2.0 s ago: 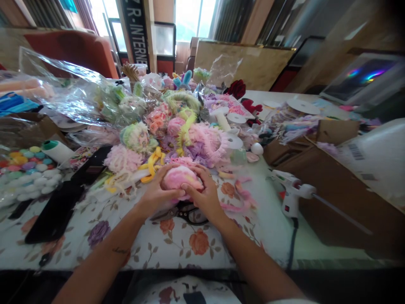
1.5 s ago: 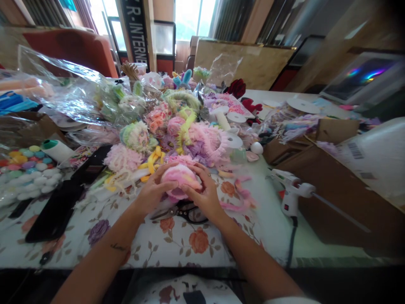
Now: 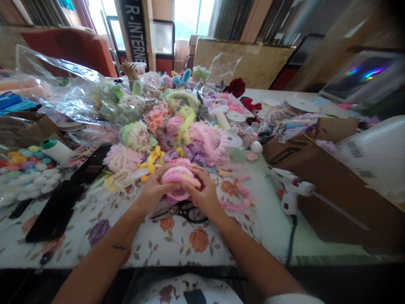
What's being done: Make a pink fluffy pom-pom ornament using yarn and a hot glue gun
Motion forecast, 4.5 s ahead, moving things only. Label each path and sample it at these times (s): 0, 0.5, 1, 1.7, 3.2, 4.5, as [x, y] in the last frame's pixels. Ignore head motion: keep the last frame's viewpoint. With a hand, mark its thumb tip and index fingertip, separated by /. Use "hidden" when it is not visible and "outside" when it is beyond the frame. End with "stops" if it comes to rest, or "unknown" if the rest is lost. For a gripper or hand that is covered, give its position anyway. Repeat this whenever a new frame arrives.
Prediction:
right hand: [182, 181]/[185, 171] [181, 181]/[184, 170] [180, 183]/[184, 172] [180, 183]/[184, 172] [189, 173]/[189, 173] [191, 172]/[192, 173]

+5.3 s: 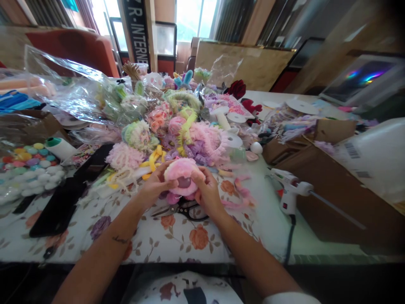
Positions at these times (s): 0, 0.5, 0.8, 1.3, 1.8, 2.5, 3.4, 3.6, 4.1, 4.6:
pink fluffy yarn pom-pom ornament: [183, 177] [179, 175] [180, 178] [188, 178] [185, 182] [183, 186] [182, 187] [183, 182] [184, 173] [178, 168]
left hand: [179, 183]/[178, 159] [180, 178]/[175, 160] [176, 170]/[177, 162] [171, 168]/[168, 160] [176, 175]/[173, 177] [177, 176]/[170, 178] [177, 176]/[174, 171] [170, 167]/[171, 164] [170, 166]/[181, 166] [163, 160]/[176, 161]
right hand: [192, 171]/[191, 171] [179, 182]/[185, 164] [174, 185]/[184, 164] [184, 180]/[192, 167] [178, 187]/[187, 173] [175, 189]/[185, 178] [175, 190]/[185, 179] [181, 184]/[188, 169] [182, 186]/[187, 159] [176, 186]/[177, 154]

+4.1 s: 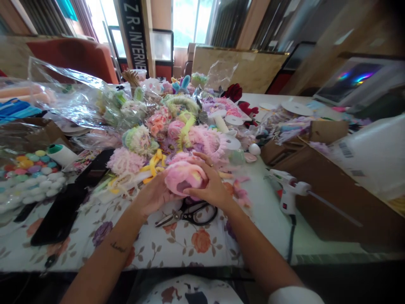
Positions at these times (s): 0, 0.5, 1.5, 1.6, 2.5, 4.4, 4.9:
pink fluffy yarn pom-pom ornament: [185, 176] [179, 171] [163, 164] [161, 165] [186, 169] stops
left hand: [170, 169]/[181, 169] [163, 164]/[176, 164] [156, 162]/[160, 154] unknown
right hand: [182, 189]/[187, 162] [177, 189]/[177, 157] [177, 196]/[161, 190] [160, 220]/[144, 220] [191, 185]/[194, 154] [185, 180]/[195, 157] [185, 179]/[196, 157]

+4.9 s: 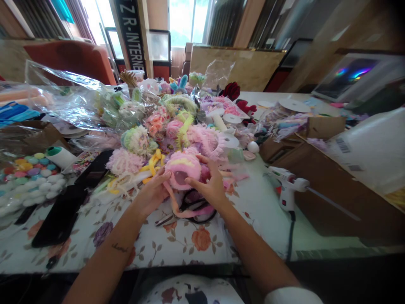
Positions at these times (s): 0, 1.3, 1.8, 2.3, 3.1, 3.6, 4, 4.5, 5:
pink fluffy yarn pom-pom ornament: [184, 169] [168, 162] stops
white hot glue gun: [288, 184] [288, 184] [288, 184] [259, 187] [204, 193] stops
left hand: [172, 171]/[174, 167] [160, 168]/[159, 153] [160, 169]/[159, 154] [163, 167]/[159, 152] stops
right hand: [184, 178]/[195, 157] [252, 181]/[253, 186] [317, 203]/[307, 210] unknown

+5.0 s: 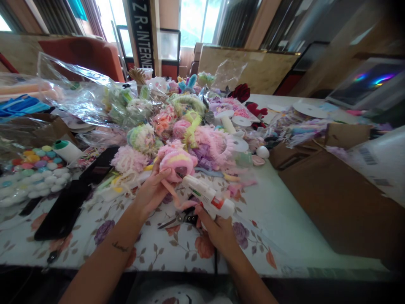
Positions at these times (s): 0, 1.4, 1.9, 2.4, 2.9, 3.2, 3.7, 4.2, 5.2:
white hot glue gun: [211, 198] [213, 197] [215, 197] [211, 198] [210, 199] [215, 197] [215, 197] [211, 199] [221, 200]
right hand: [197, 205]/[197, 221] [197, 202]/[198, 219] [199, 202]/[199, 219] [197, 204]/[199, 222] [197, 204]/[199, 223] [199, 201]/[199, 218] [199, 201]/[199, 217] [197, 203]/[199, 222] [204, 203]/[202, 205]

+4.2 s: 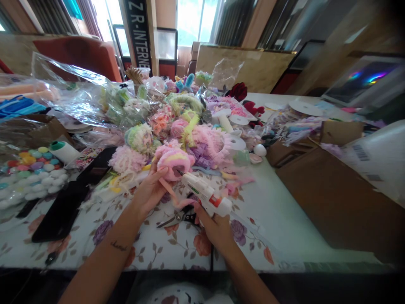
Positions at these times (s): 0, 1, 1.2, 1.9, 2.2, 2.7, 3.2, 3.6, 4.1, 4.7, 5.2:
pink fluffy yarn pom-pom ornament: [174, 161] [171, 160] [171, 160] [171, 161] [173, 162] [169, 161] [158, 158] [161, 160] [163, 160] [173, 161] [173, 161]
white hot glue gun: [209, 197] [218, 198] [253, 201] [294, 191] stops
left hand: [169, 167]/[160, 149] [165, 165]/[160, 149] [163, 165]/[158, 149] [158, 164]/[161, 152] [156, 160]/[161, 152] [165, 166]/[156, 150] [164, 164]/[148, 153] [163, 164]/[150, 149] [163, 164]/[153, 147] [175, 180]/[161, 146] [175, 178]/[161, 146]
right hand: [195, 202]/[197, 220] [202, 202]/[200, 203] [247, 201]/[242, 200] [285, 202]/[292, 215] [223, 194]/[221, 193] [163, 191]/[161, 182] [156, 187]/[160, 193] [164, 185]/[163, 171] [172, 181]/[165, 179] [178, 180]/[177, 188] [177, 185]/[171, 179]

